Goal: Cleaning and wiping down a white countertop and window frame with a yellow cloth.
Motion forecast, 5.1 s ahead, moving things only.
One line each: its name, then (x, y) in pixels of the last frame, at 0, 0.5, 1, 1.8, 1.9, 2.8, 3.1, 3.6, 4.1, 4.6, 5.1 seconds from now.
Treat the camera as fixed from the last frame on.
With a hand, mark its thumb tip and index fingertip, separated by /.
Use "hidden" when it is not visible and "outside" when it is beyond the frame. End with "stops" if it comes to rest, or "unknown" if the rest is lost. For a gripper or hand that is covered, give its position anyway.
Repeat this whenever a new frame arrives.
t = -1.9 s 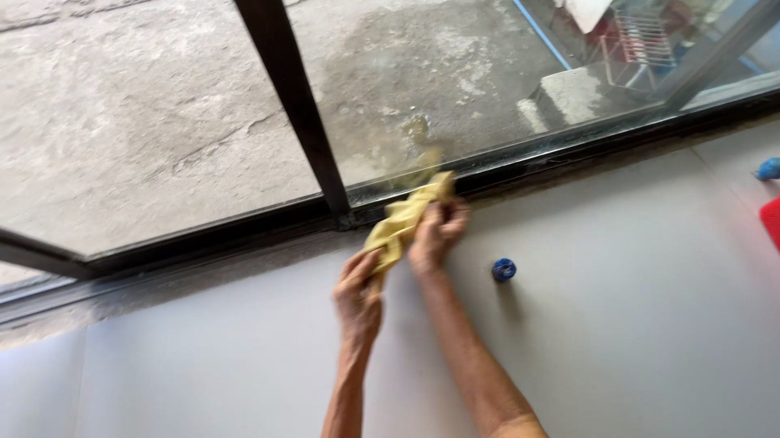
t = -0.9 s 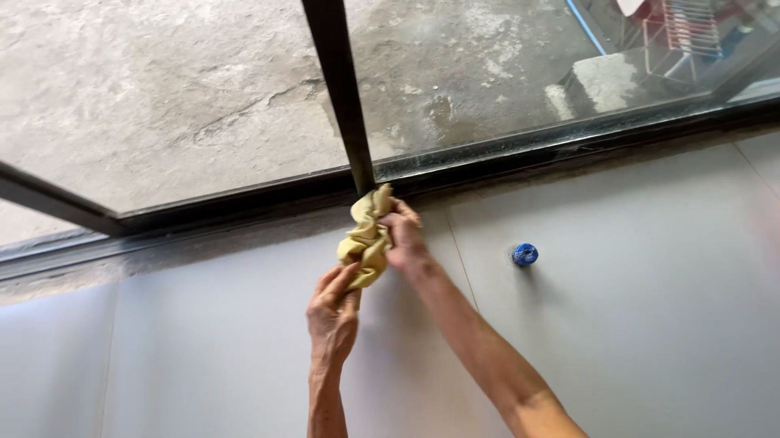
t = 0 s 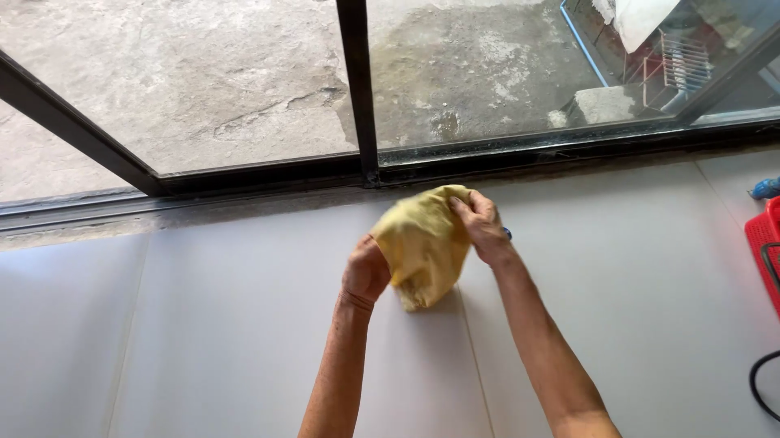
yellow cleaning cloth: (423, 243) (388, 194) (433, 186) (643, 150) (693, 109) (676, 119) (654, 117) (662, 125) (585, 135) (619, 134) (548, 130)
left hand: (386, 240)/(402, 223) (406, 164)/(387, 159) (459, 164)/(449, 155) (623, 174)/(609, 153) (645, 162)/(639, 160) (646, 151)/(646, 151) (610, 150)/(602, 133) (635, 149)/(629, 141) (582, 163)/(581, 162) (593, 166)/(588, 157) (537, 179)/(533, 176)
right hand: (453, 200)/(447, 194) (441, 225)/(438, 208) (513, 222)/(499, 213) (673, 116)/(657, 114) (721, 82)/(721, 65) (688, 110)/(685, 108) (656, 113)/(668, 107) (668, 120)/(672, 118) (583, 133)/(581, 138) (618, 132)/(633, 118) (540, 134)/(547, 132)

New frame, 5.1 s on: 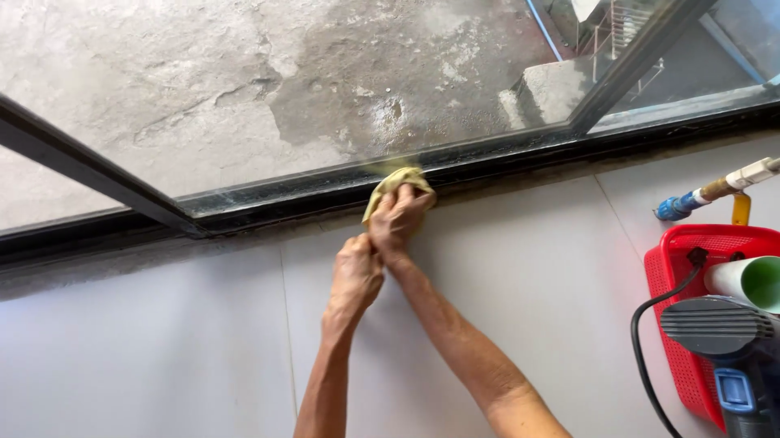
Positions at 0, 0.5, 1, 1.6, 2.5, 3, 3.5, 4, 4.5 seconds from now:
yellow cleaning cloth: (396, 189) (546, 164) (396, 198) (417, 196) (294, 226) (166, 265) (191, 254) (199, 264) (206, 253)
left hand: (376, 254)/(373, 249) (509, 206)/(512, 200) (360, 254)/(364, 246) (373, 244)/(384, 236) (261, 289)/(269, 282) (172, 343)/(177, 330) (199, 319)/(202, 305) (189, 331)/(188, 322) (189, 322)/(188, 309)
right hand: (395, 191)/(406, 186) (531, 161)/(548, 150) (393, 187)/(414, 180) (417, 191)/(430, 179) (317, 210)/(322, 201) (166, 264)/(179, 245) (197, 251)/(195, 238) (224, 259)/(229, 253) (238, 256)/(236, 246)

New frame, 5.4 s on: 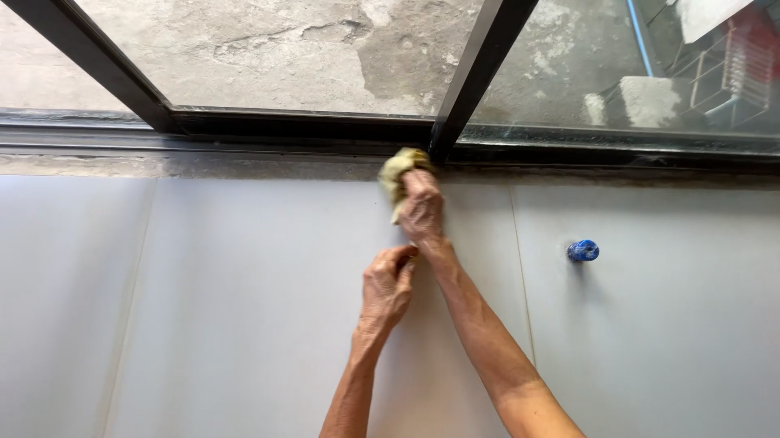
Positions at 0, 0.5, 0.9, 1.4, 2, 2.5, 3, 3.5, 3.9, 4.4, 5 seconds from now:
yellow cleaning cloth: (402, 176) (370, 224) (380, 238) (400, 231) (402, 163) outside (450, 76) (425, 145) (419, 158) (413, 163) (485, 151)
left hand: (411, 262)/(414, 248) (416, 237)/(400, 214) (377, 208)/(381, 204) (395, 225)/(402, 210) (397, 134)/(399, 113) outside (491, 80)/(481, 33) (451, 175)/(434, 126) (445, 181)/(425, 141) (445, 195)/(426, 160) (472, 164)/(471, 115)
right hand: (413, 179)/(410, 173) (430, 216)/(422, 195) (414, 257)/(405, 258) (396, 250)/(399, 247) (442, 185)/(436, 171) (543, 75)/(551, 63) (467, 195)/(469, 184) (462, 194)/(465, 181) (459, 195)/(462, 185) (455, 199)/(474, 184) (505, 126)/(509, 109)

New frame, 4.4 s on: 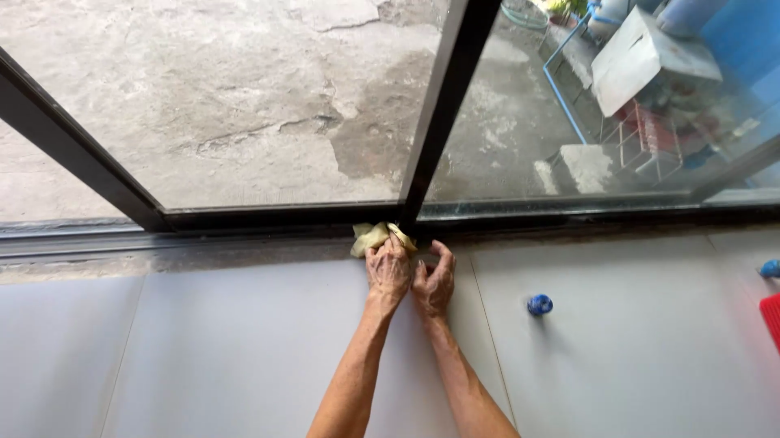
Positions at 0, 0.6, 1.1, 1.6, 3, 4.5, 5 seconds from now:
yellow cleaning cloth: (380, 238) (437, 231) (485, 32) (422, 193) (421, 231) (432, 283) (349, 399)
left hand: (412, 263)/(391, 234) (428, 243)/(421, 202) (436, 125)/(437, 97) (405, 232)/(407, 221) (405, 262)/(408, 247) outside/(388, 426) (334, 407)/(332, 372)
right hand: (421, 267)/(435, 251) (449, 211)/(449, 197) (463, 38)/(483, 21) (416, 198)/(420, 199) (430, 221)/(426, 209) (410, 297)/(432, 272) (370, 404)/(346, 388)

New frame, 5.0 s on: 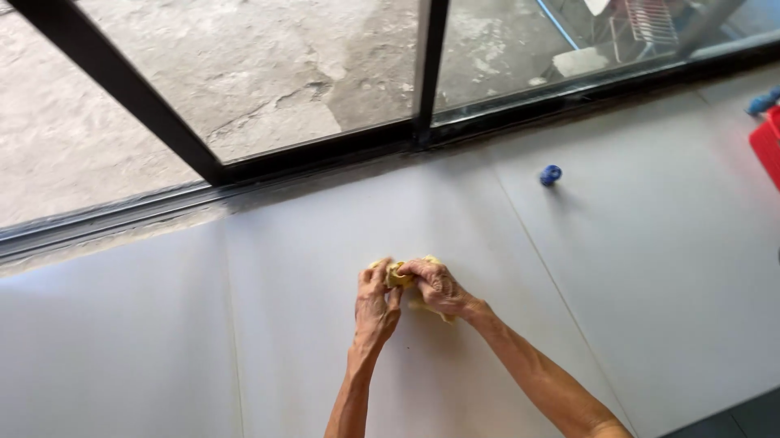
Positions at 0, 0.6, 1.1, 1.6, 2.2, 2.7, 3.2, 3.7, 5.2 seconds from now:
yellow cleaning cloth: (406, 277) (386, 159) (389, 181) (388, 196) (361, 185) (381, 194) (443, 292) outside (504, 333)
left hand: (396, 283)/(388, 259) (358, 178)/(358, 168) (369, 195)/(372, 197) (369, 220)/(375, 202) (345, 192)/(354, 179) (350, 220)/(357, 202) (417, 326)/(411, 319) outside (506, 293)/(516, 297)
right hand: (423, 279)/(401, 272) (376, 176)/(366, 162) (395, 189)/(378, 182) (398, 212)/(382, 205) (370, 186)/(358, 179) (377, 212)/(366, 200) (426, 318)/(420, 308) outside (518, 334)/(502, 319)

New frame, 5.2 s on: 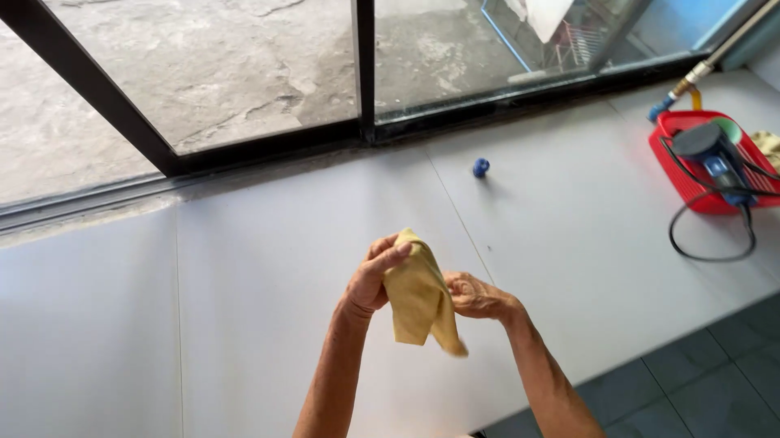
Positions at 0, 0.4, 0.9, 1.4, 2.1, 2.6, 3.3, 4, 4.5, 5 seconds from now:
yellow cleaning cloth: (419, 290) (416, 156) (402, 144) (423, 205) (532, 300) (501, 247) (428, 222) (398, 207) (326, 222) (250, 162)
left hand: (409, 246)/(421, 252) (375, 148)/(376, 148) (382, 167)/(388, 147) (409, 222)/(410, 209) (510, 303)/(516, 295) (485, 269)/(492, 253) (413, 236)/(423, 226) (379, 232)/(383, 209) (309, 237)/(319, 225) (230, 177)/(242, 162)
right hand: (437, 295)/(427, 284) (457, 136)/(443, 140) (401, 157)/(399, 143) (424, 210)/(421, 207) (544, 295)/(538, 291) (508, 256)/(502, 249) (444, 227)/(434, 220) (402, 211)/(395, 208) (332, 218)/(330, 217) (254, 159)/(250, 153)

